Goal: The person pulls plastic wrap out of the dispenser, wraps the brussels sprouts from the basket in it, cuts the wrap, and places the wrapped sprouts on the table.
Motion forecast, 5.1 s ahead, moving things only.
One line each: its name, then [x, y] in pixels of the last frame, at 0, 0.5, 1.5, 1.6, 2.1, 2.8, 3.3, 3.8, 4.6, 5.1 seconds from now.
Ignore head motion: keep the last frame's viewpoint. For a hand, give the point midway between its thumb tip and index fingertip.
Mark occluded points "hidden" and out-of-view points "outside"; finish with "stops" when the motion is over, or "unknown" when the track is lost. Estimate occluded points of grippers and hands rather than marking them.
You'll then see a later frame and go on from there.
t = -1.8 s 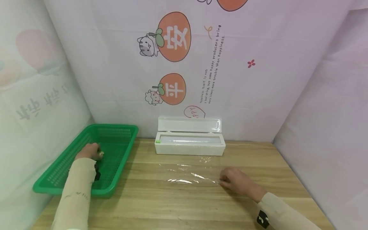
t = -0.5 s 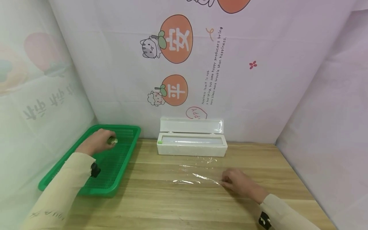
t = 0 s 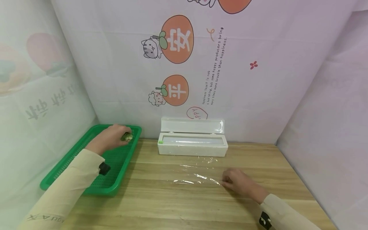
green brussels sprout: [127, 137] [146, 139] [185, 159] [186, 161] [192, 168] stops
clear plastic wrap sheet: [194, 173] [194, 173] [196, 173] [196, 173] [199, 174] [202, 174] [198, 174] [197, 174] [194, 174] [194, 173]
left hand: [133, 140] [151, 144] [189, 162] [191, 164] [196, 171] [199, 173] [190, 173] [175, 179] [167, 183] [167, 182]

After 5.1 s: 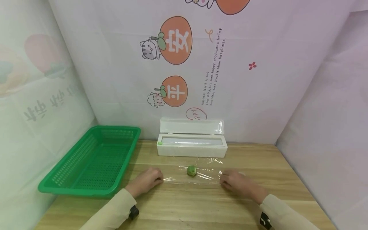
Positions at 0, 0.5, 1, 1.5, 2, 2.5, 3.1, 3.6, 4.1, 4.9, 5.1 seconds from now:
clear plastic wrap sheet: [193, 174] [193, 172] [192, 169] [192, 167] [192, 164] stops
left hand: [165, 183] [165, 180] [164, 171] [166, 166] [167, 165] [166, 164] [182, 164] [194, 167] [193, 168] [193, 164] [194, 165]
right hand: [226, 184] [226, 180] [227, 170] [225, 167] [224, 166] [225, 166] [216, 163] [202, 167] [197, 169] [197, 167] [197, 166]

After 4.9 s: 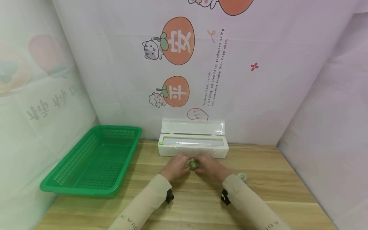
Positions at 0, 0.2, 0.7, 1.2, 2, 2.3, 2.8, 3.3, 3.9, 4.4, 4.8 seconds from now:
green brussels sprout: [193, 164] [194, 164] [194, 162] [194, 162] [193, 158] stops
clear plastic wrap sheet: [193, 162] [193, 162] [193, 159] [194, 160] [194, 156] [194, 155] [192, 156] [189, 159] [180, 160] stops
left hand: [194, 164] [195, 165] [197, 164] [196, 164] [199, 158] [198, 157] [196, 157] [185, 155] [165, 145] stops
right hand: [198, 168] [198, 166] [197, 164] [196, 164] [194, 159] [196, 157] [195, 158] [197, 162] [196, 157] [187, 150] [175, 146]

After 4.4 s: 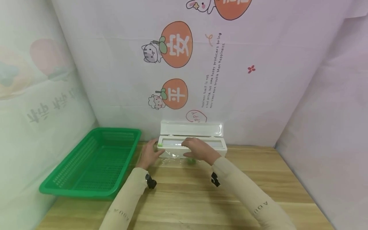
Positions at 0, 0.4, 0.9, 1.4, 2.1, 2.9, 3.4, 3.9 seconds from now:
small green slide cutter: [160, 145] [160, 145] [160, 145] [159, 145] [160, 144] [190, 145] [223, 145] [224, 147]
right hand: [186, 151] [174, 147] [164, 145] [161, 146] [165, 145] [192, 147] [226, 148] [228, 148]

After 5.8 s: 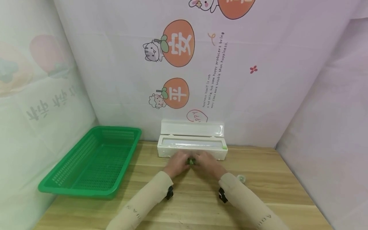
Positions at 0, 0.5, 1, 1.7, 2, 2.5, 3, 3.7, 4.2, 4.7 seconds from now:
green brussels sprout: [191, 161] [193, 165] [194, 164] [190, 178] [190, 177] [191, 175] [190, 172] [190, 170] stops
clear plastic wrap sheet: [191, 158] [192, 158] [199, 164] [195, 180] [194, 178] [195, 176] [195, 174] [195, 172] stops
left hand: [195, 161] [196, 165] [196, 165] [193, 181] [192, 181] [194, 176] [193, 175] [193, 172] stops
right hand: [194, 162] [196, 165] [198, 165] [194, 180] [194, 180] [193, 179] [195, 171] stops

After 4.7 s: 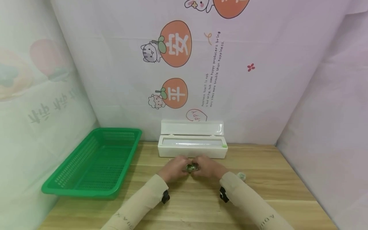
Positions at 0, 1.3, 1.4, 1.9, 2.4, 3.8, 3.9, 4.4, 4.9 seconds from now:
green brussels sprout: [193, 167] [191, 168] [191, 168] [192, 166] [191, 168] [183, 164] [184, 164] [187, 164] [195, 164]
left hand: [194, 169] [193, 170] [193, 170] [194, 169] [194, 170] [187, 165] [187, 164] [190, 165] [198, 167]
right hand: [195, 171] [194, 171] [194, 170] [210, 159] [216, 161] [212, 163] [211, 163] [206, 167] [196, 167]

